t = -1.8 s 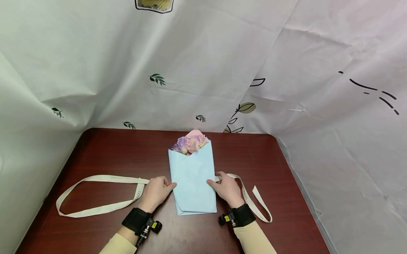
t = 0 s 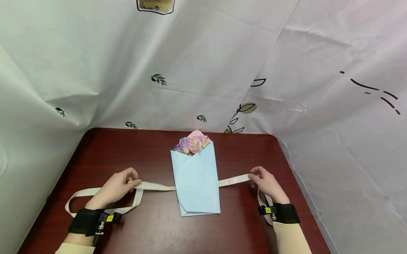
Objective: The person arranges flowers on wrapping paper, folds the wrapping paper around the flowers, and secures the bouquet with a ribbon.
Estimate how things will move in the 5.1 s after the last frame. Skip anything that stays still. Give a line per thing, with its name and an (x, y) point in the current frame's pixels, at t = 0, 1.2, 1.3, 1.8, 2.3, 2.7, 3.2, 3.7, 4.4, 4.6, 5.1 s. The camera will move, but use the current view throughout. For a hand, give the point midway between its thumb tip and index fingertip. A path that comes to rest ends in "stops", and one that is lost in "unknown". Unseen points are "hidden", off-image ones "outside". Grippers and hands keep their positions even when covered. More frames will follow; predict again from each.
cream printed ribbon: (170, 188) (174, 186) (174, 186) (203, 162) (194, 176) (193, 178) (202, 178) (203, 175) (195, 179) (194, 179) (196, 174)
left hand: (138, 184) (168, 138) (172, 136) (206, 137) (209, 139) (206, 154) (211, 165) (204, 167) (197, 167) (197, 167) (200, 167)
right hand: (253, 176) (251, 146) (246, 144) (205, 154) (197, 169) (201, 162) (203, 161) (208, 160) (200, 176) (200, 178) (212, 174)

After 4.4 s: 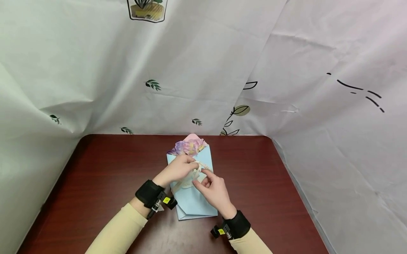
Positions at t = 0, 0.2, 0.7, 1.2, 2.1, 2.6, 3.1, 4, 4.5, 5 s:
flower bouquet in blue wrapping paper: (191, 179) (191, 179) (191, 179) (191, 179) (191, 179) (191, 179) (191, 179) (191, 179) (180, 171) (169, 170)
cream printed ribbon: (190, 181) (189, 181) (191, 176) (191, 172) (189, 180) (189, 183) (189, 188) (189, 186) (181, 181) (176, 182)
left hand: (192, 169) (192, 169) (195, 169) (180, 171) (155, 177) (156, 184) (173, 185) (178, 183) (154, 181) (144, 183)
right hand: (195, 178) (196, 180) (207, 176) (212, 174) (239, 175) (241, 177) (223, 194) (215, 186) (225, 186) (230, 184)

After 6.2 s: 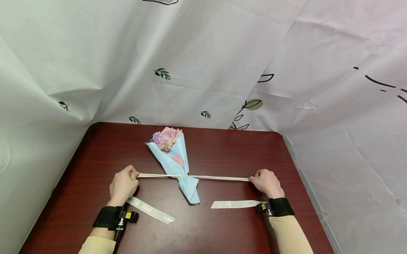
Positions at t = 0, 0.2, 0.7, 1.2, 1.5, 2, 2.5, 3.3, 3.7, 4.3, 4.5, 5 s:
flower bouquet in blue wrapping paper: (176, 162) (175, 162) (176, 164) (190, 162) (194, 166) (191, 167) (186, 163) (186, 163) (185, 165) stops
cream printed ribbon: (183, 176) (182, 175) (185, 176) (189, 174) (189, 178) stops
left hand: (133, 177) (132, 176) (157, 171) (178, 166) (181, 168) (180, 179) (169, 178) (167, 182) (170, 180) (170, 177) (178, 174) (182, 170)
right hand: (257, 182) (258, 183) (224, 172) (198, 183) (198, 187) (201, 185) (211, 186) (215, 184) (214, 185) (218, 181) (222, 182) (225, 184)

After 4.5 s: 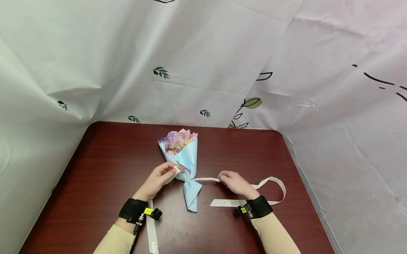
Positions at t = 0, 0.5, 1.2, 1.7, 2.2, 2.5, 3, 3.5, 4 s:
left hand: (177, 173) (181, 169) (179, 169) (186, 177) (187, 177) (187, 177) (189, 176) (170, 162) (167, 158)
right hand: (221, 181) (224, 183) (224, 168) (191, 147) (168, 154) (183, 158) (191, 178) (192, 175) (189, 173)

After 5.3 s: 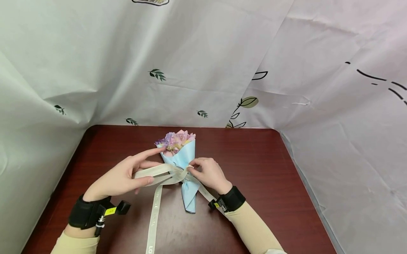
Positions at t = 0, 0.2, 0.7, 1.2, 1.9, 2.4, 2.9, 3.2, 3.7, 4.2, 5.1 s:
left hand: (157, 166) (152, 161) (160, 166) (158, 180) (178, 166) (181, 168) (179, 168) (178, 169) (177, 169) (177, 168) (175, 165)
right hand: (188, 170) (188, 170) (185, 169) (184, 167) (182, 167) (182, 166) (167, 189) (161, 193) (159, 188) (162, 186) (167, 192)

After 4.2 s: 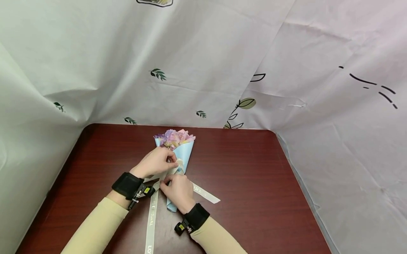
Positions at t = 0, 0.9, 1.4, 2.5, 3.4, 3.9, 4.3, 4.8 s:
left hand: (177, 166) (174, 164) (174, 161) (174, 160) stops
right hand: (161, 185) (167, 190) (182, 197) (232, 183) (240, 172) (247, 170) (254, 164) (258, 162)

